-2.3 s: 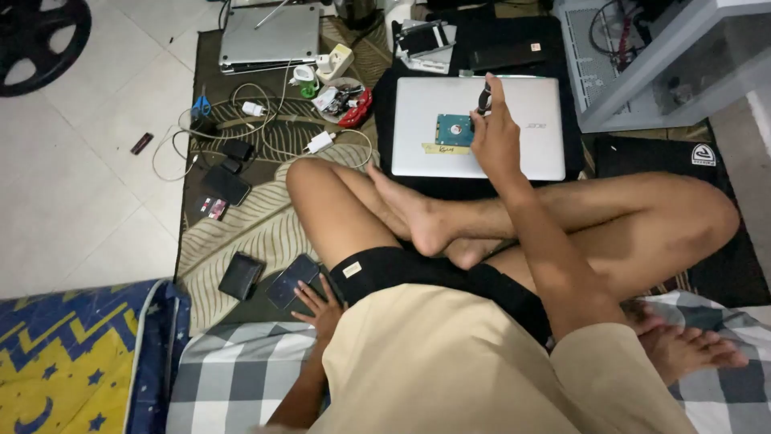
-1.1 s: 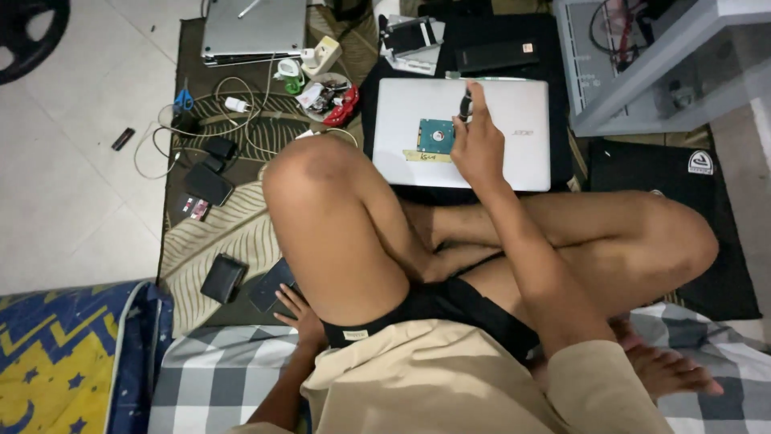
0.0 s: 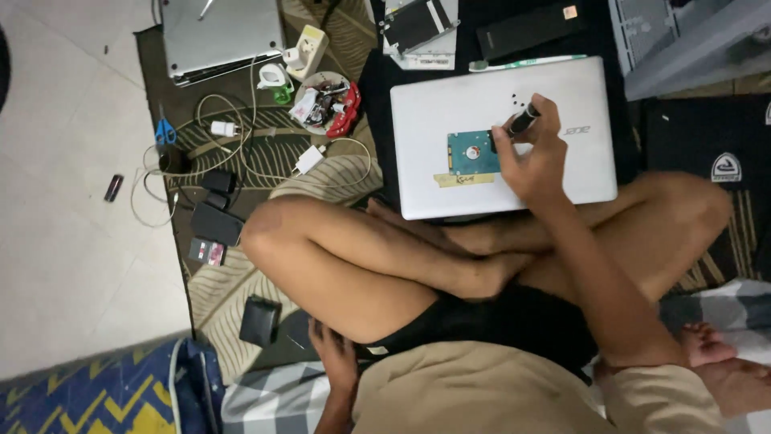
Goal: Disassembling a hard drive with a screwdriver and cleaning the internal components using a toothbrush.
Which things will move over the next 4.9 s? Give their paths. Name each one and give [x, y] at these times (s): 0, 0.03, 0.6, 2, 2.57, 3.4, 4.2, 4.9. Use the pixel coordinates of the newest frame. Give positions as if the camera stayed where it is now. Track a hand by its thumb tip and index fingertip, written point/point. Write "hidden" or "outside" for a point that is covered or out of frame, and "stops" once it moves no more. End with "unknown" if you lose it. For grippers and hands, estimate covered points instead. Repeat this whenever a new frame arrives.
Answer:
black and white screwdriver: [519, 123] [518, 126] [522, 141] [506, 149] [513, 151] [516, 145] [510, 151] [547, 126]
2.5-inch hard drive: [475, 152] [475, 152] [475, 152] [464, 178] [467, 176] [466, 178] [467, 175] [475, 170]
left hand: [349, 334]/[328, 315] [343, 332]/[324, 315] [270, 276]/[277, 276] [485, 200]/[462, 149] [477, 195]/[463, 145] [477, 187]/[461, 144] [486, 193]/[471, 145] [507, 163]/[499, 155]
right hand: [498, 131]/[536, 94] [499, 133]/[536, 97] [505, 155]/[539, 118] [485, 156]/[513, 127] [497, 167]/[528, 133] [496, 159]/[541, 119] [488, 168]/[530, 125] [529, 137]/[585, 96]

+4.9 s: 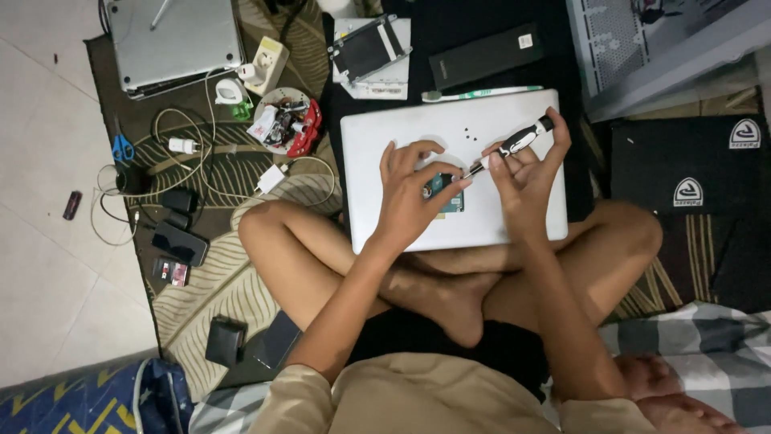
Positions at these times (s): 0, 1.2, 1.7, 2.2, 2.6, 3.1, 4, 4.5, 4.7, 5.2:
black and white screwdriver: [516, 142] [531, 140] [538, 141] [532, 138] [528, 137] [525, 141] [501, 150] [487, 157] stops
left hand: [469, 185]/[461, 176] [441, 221]/[426, 165] [430, 199]/[425, 196] [432, 177]/[432, 170] [446, 216]/[438, 164] [445, 217]/[440, 166] [444, 215]/[438, 166] [443, 216]/[440, 167] [450, 225]/[437, 171] [456, 257]/[450, 243]
right hand: [497, 154]/[557, 112] [513, 148]/[582, 112] [527, 143]/[594, 115] [516, 142]/[584, 110] [505, 149]/[572, 111] [503, 142]/[578, 113] [481, 158]/[531, 133] [473, 163]/[504, 138] [473, 160]/[497, 138] [471, 159]/[504, 136]

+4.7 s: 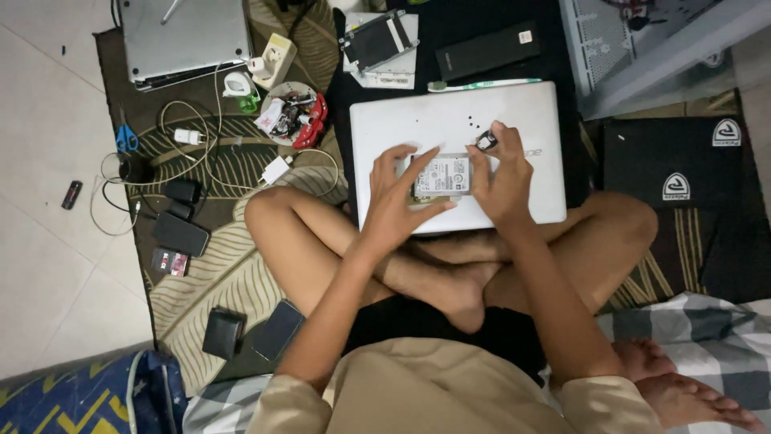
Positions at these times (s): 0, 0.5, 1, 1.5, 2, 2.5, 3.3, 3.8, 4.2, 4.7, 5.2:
black and white screwdriver: [485, 142] [487, 141] [487, 144] [488, 143] [489, 150] [490, 152] [497, 140] [497, 146] [496, 146] [500, 131] [496, 132]
left hand: [450, 207]/[439, 155] [455, 246]/[447, 236] [466, 231]/[431, 230] [448, 220]/[427, 234] [449, 224]/[433, 234] [471, 230]/[445, 231] [469, 267]/[459, 234] [449, 308]/[442, 270] [460, 309]/[444, 264] [463, 302]/[446, 264] [474, 290]/[456, 255]
right hand: [472, 145]/[495, 121] [470, 144]/[501, 118] [470, 150]/[497, 126] [471, 147]/[493, 122] [474, 150]/[490, 128] [473, 151]/[492, 132] [483, 144]/[508, 122] [480, 149]/[508, 124] [478, 146]/[510, 120] [481, 138]/[521, 109] [473, 139]/[512, 117]

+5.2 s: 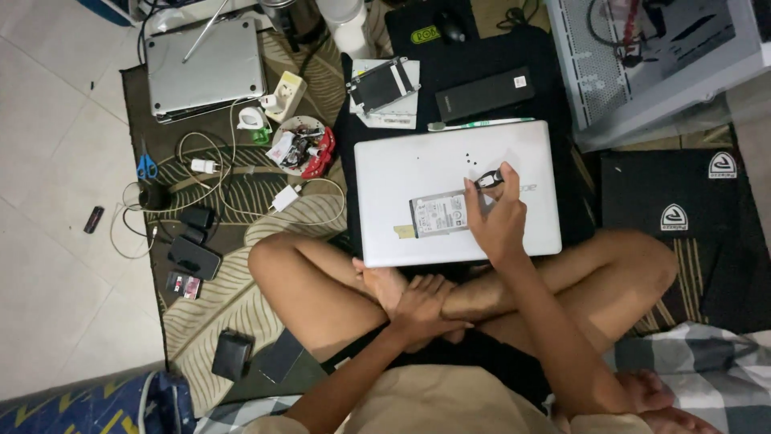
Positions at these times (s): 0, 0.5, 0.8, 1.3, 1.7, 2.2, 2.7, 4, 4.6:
left hand: [468, 326]/[452, 291] [472, 321]/[449, 295] [469, 320]/[448, 297] [467, 325]/[450, 299] [467, 328]/[450, 298] [466, 328]/[449, 297] [467, 328]/[449, 297] [436, 238]/[432, 194] [438, 238]/[432, 194]

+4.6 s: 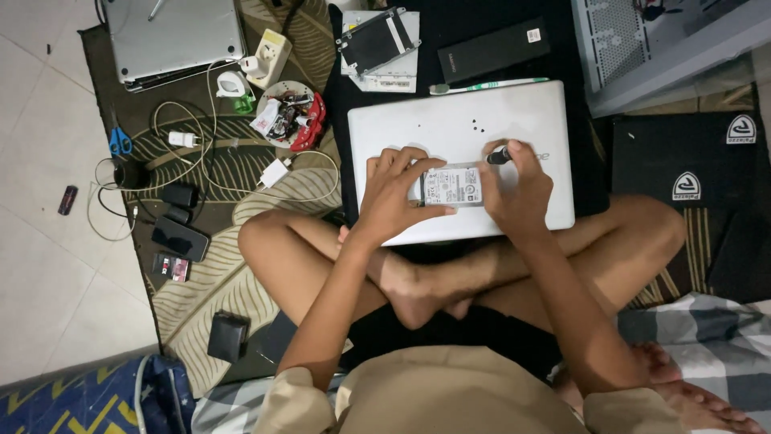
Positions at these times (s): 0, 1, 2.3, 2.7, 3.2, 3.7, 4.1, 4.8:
black and white screwdriver: [499, 156] [513, 147] [500, 165] [509, 162] [529, 148] [548, 138] [558, 141] [558, 142]
left hand: [452, 214]/[445, 166] [451, 215]/[443, 165] [444, 203]/[444, 165] [444, 208]/[444, 171] [442, 210]/[442, 170] [479, 182]/[481, 170] [486, 170]/[486, 170] [492, 159]/[481, 158]
right hand: [483, 162]/[517, 137] [491, 157]/[537, 129] [481, 170]/[503, 150] [489, 170]/[534, 142] [504, 161]/[571, 129] [527, 145]/[605, 115] [534, 146]/[617, 119] [538, 147]/[617, 119]

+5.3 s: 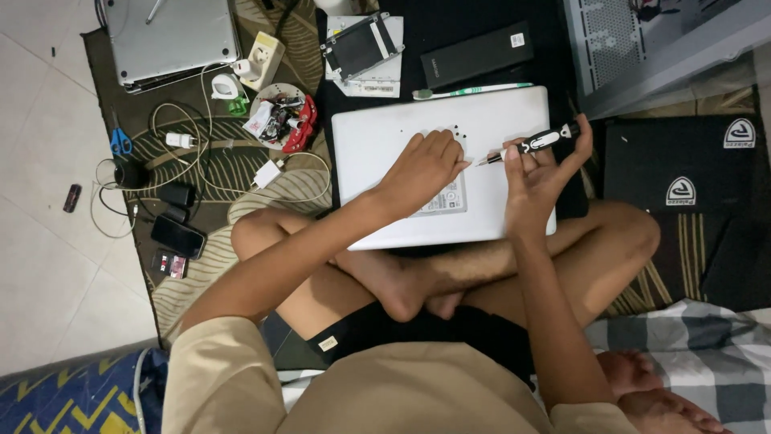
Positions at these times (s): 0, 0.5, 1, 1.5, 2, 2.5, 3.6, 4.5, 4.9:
black and white screwdriver: [535, 143] [534, 148] [533, 147] [521, 151] [477, 149] [474, 154] [443, 173] [457, 166] [448, 169]
tiny screw: [469, 163] [403, 126] [395, 124] [395, 134] stops
left hand: [465, 161]/[451, 160] [407, 127]/[397, 131] [394, 126]/[390, 130] [424, 222]/[410, 172] [424, 226]/[404, 176] stops
right hand: [513, 147]/[588, 119] [511, 150]/[589, 125] [512, 150]/[584, 126] [495, 151]/[566, 124] [456, 163]/[511, 125] [452, 166]/[505, 131] [432, 180]/[450, 163] [439, 176]/[470, 150] [429, 180]/[457, 149]

